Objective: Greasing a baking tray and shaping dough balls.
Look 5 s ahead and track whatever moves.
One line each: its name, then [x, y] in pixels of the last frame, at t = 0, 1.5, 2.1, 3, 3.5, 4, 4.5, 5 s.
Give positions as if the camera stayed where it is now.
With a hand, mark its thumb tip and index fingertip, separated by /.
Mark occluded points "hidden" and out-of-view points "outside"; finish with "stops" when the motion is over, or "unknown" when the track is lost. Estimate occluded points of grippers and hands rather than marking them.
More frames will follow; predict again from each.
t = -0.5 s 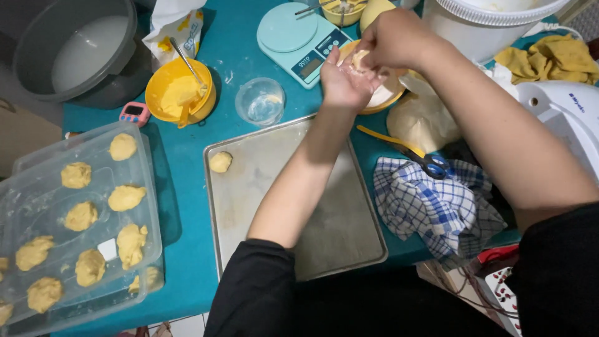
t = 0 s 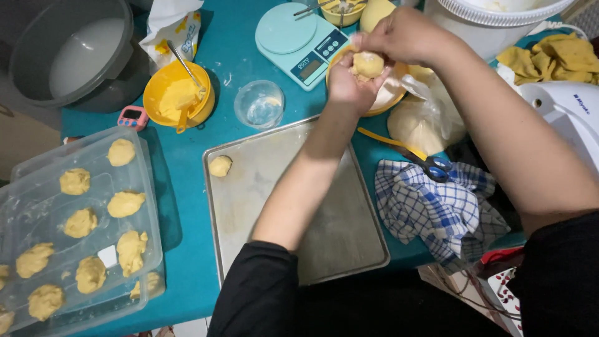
yellow dough ball: [368, 65] [364, 44] [369, 56] [273, 114] [256, 168] [243, 120] [258, 167] [256, 124]
left hand: [350, 52]/[369, 41] [342, 44]/[366, 35] [357, 54]/[361, 43] [259, 114]/[267, 105] [229, 150]/[256, 108] [232, 123]/[245, 111] [230, 144]/[255, 95] [243, 127]/[253, 108]
right hand: [362, 44]/[371, 51] [373, 40]/[369, 4] [374, 45]/[375, 43] [276, 125]/[270, 112] [264, 161]/[243, 135] [248, 131]/[239, 99] [266, 158]/[245, 136] [261, 122]/[262, 115]

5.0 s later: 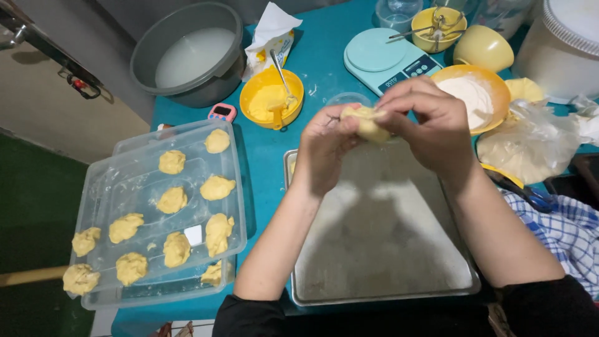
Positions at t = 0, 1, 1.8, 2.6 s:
yellow dough ball: [369, 123] [373, 134] [374, 138] [381, 183]
left hand: [354, 124]/[360, 109] [360, 134]/[364, 118] [360, 143]/[358, 131] [379, 183]/[381, 110]
right hand: [379, 119]/[384, 112] [385, 141]/[386, 121] [381, 146]/[385, 128] [394, 190]/[378, 164]

